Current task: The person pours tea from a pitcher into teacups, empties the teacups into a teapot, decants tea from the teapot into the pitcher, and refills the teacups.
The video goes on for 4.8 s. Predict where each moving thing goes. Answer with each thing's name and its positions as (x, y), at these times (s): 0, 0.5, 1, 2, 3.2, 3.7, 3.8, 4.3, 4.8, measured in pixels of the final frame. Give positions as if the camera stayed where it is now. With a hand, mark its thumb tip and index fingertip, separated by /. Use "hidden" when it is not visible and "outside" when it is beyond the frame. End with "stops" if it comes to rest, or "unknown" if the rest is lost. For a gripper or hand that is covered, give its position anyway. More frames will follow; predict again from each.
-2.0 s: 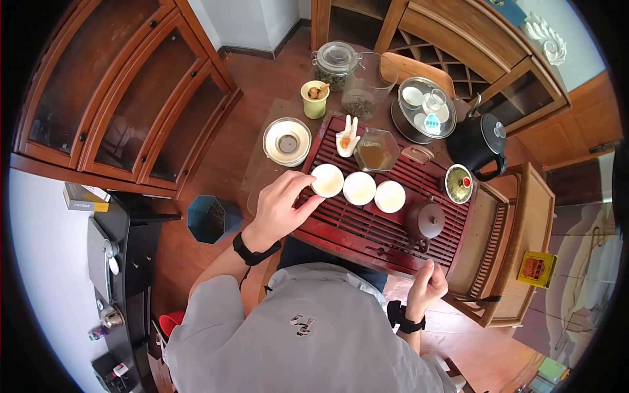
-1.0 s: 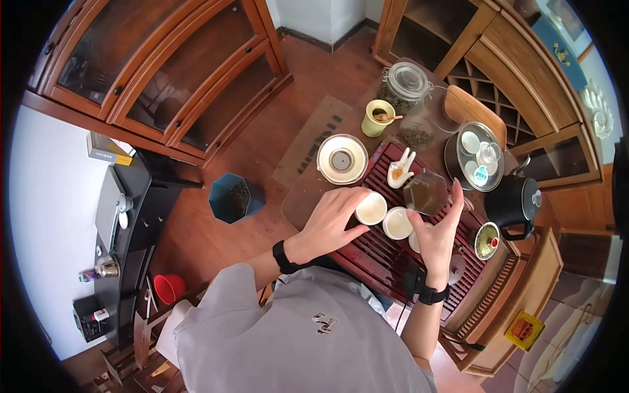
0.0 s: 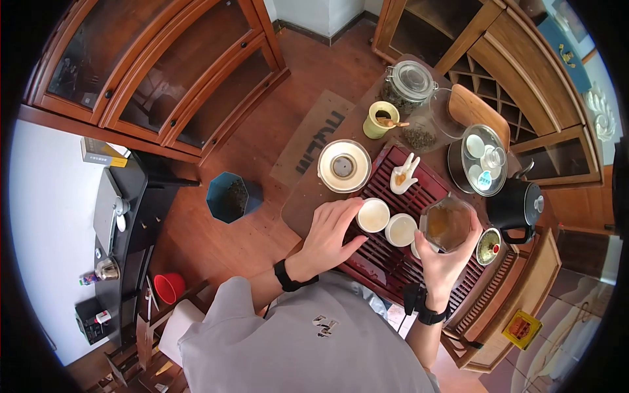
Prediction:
hexagonal glass pitcher: (448, 223) (420, 247) (412, 239) (407, 240) (404, 246) (418, 253) (418, 254) (411, 255) (401, 244)
right hand: (419, 232)/(468, 205) (391, 259)/(439, 228) (388, 254)/(432, 221) (380, 258)/(422, 217) (386, 266)/(415, 225) (394, 275)/(429, 229) (393, 277)/(429, 229) (390, 278)/(422, 229) (376, 266)/(419, 222)

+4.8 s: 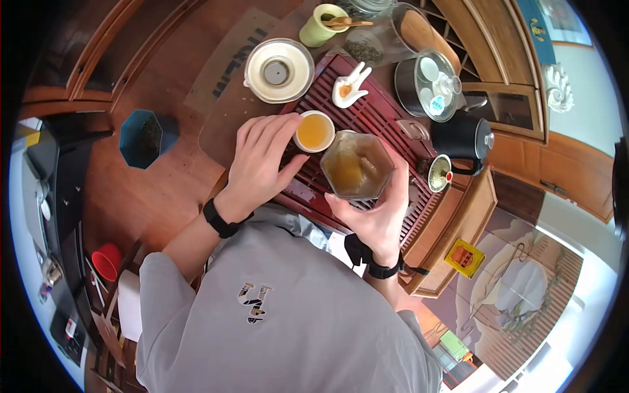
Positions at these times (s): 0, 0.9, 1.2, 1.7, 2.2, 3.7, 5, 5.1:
hexagonal glass pitcher: (357, 167) (378, 190) (394, 195) (382, 187) (388, 182) (413, 182) (394, 122) (393, 124)
right hand: (328, 196)/(378, 140) (357, 207)/(396, 168) (370, 214)/(412, 171) (361, 206)/(401, 168) (362, 200)/(411, 167) (400, 201)/(422, 172) (381, 146)/(410, 107) (380, 150)/(409, 110)

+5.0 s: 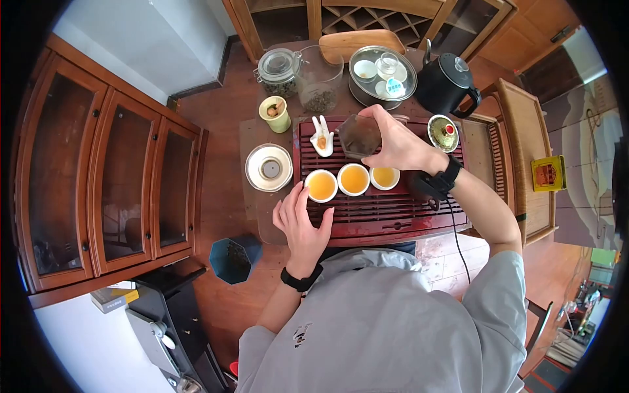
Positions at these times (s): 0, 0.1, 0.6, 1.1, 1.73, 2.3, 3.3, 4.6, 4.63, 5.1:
white teacup: (320, 186) (320, 186) (320, 186) (320, 186) (320, 186) (320, 186) (330, 194) (442, 178) (442, 177) (366, 192)
brown clay teapot lid: hidden hidden (434, 179) (426, 183) (458, 175) (455, 181) stops
right hand: (368, 159)/(362, 116) (369, 163)/(364, 118) (440, 168)/(453, 159) (426, 184)/(435, 180) (460, 173)/(469, 176) (461, 190)/(471, 196) (429, 231)/(437, 239) stops

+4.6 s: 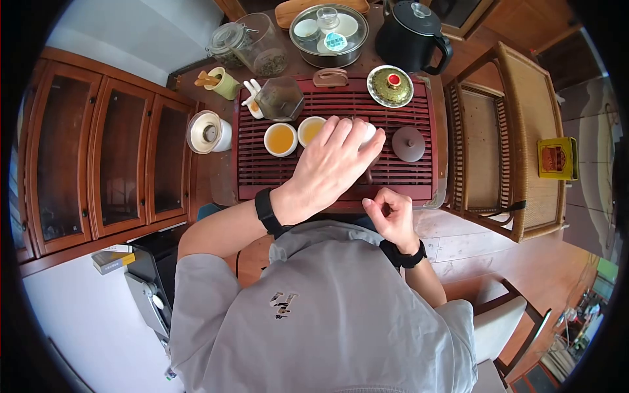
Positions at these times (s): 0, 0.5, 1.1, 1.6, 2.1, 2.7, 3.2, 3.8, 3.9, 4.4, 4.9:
white teacup: (366, 134) (267, 149) (251, 151) hidden hidden (250, 151) stops
white teacup: (280, 140) (280, 140) (280, 140) (280, 140) (285, 150) (349, 144) (360, 141) (276, 151) (280, 148) (281, 147) hidden
left hand: (355, 154)/(380, 131) (276, 165)/(258, 130) (259, 166)/(237, 137) (289, 159)/(267, 121) (296, 165)/(276, 131) (343, 160)/(356, 122) (352, 156)/(376, 136) (283, 166)/(268, 133) (286, 164)/(270, 131) (288, 160)/(271, 129) (311, 163)/(298, 121)
right hand: (364, 200)/(376, 211) (365, 199)/(378, 212) (366, 198)/(379, 210) (366, 197)/(379, 210) (365, 198)/(378, 210) (365, 197)/(379, 209) (369, 222)/(381, 230) (404, 251)/(405, 257) (398, 262)/(398, 268) (390, 269)/(394, 269) (385, 277)/(388, 277)

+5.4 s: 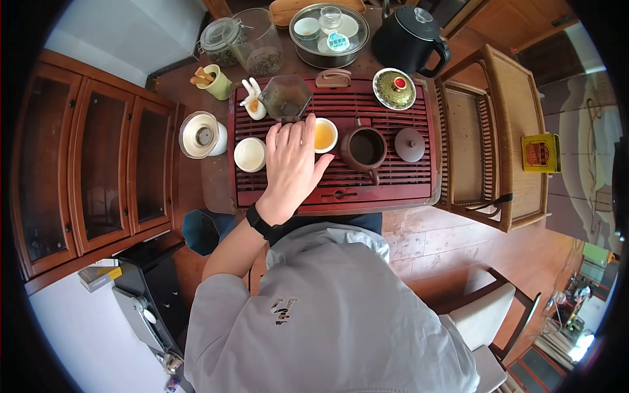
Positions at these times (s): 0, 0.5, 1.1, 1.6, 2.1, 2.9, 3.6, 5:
white teacup: (322, 136) (322, 136) (322, 135) (326, 139) (333, 143) (333, 141) (346, 145) (373, 139)
left hand: (325, 157)/(314, 115) (326, 154)/(311, 117) (327, 153)/(313, 118) (330, 155)/(317, 122) (337, 160)/(325, 124) (337, 159)/(326, 120) (350, 162)/(343, 121) (361, 156)/(394, 135)
right hand: (379, 281)/(382, 281) (380, 281)/(383, 282) (371, 285)/(373, 286) (365, 284)/(366, 285) (367, 279)/(368, 281) (373, 278)/(375, 279) (377, 274)/(378, 276) (370, 256)/(367, 250)

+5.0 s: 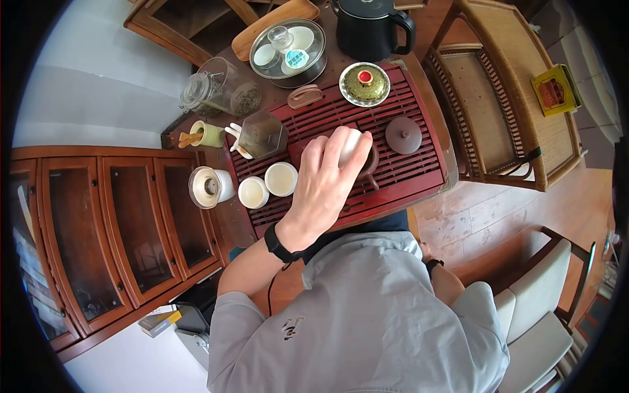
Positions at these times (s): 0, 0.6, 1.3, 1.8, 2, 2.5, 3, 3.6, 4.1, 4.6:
white teacup: (352, 146) (311, 169) (313, 162) stops
brown clay teapot: (369, 160) (369, 160) (369, 160) (369, 160) (369, 160) (369, 160) (361, 151) (364, 147) (338, 122) (269, 125)
brown clay teapot lid: (403, 136) (403, 136) (403, 136) (397, 137) (391, 127) (341, 158) (343, 154) (354, 149) (313, 126) (236, 121)
left hand: (344, 168)/(367, 138) (318, 187)/(297, 156) (319, 181)/(296, 152) (325, 197)/(299, 172) (336, 211)/(323, 193) (351, 217)/(341, 206) (364, 208)/(353, 166) (382, 195)/(364, 145) (350, 183)/(307, 125) (210, 158)/(242, 119)
right hand: (412, 250)/(408, 245) (427, 235)/(427, 235) (419, 157)/(427, 146) (398, 134)/(411, 132) (389, 126)/(404, 127) (346, 158)/(359, 152) (371, 182)/(384, 172) (386, 168)/(383, 165) (358, 130)/(354, 129) (260, 108)/(264, 102)

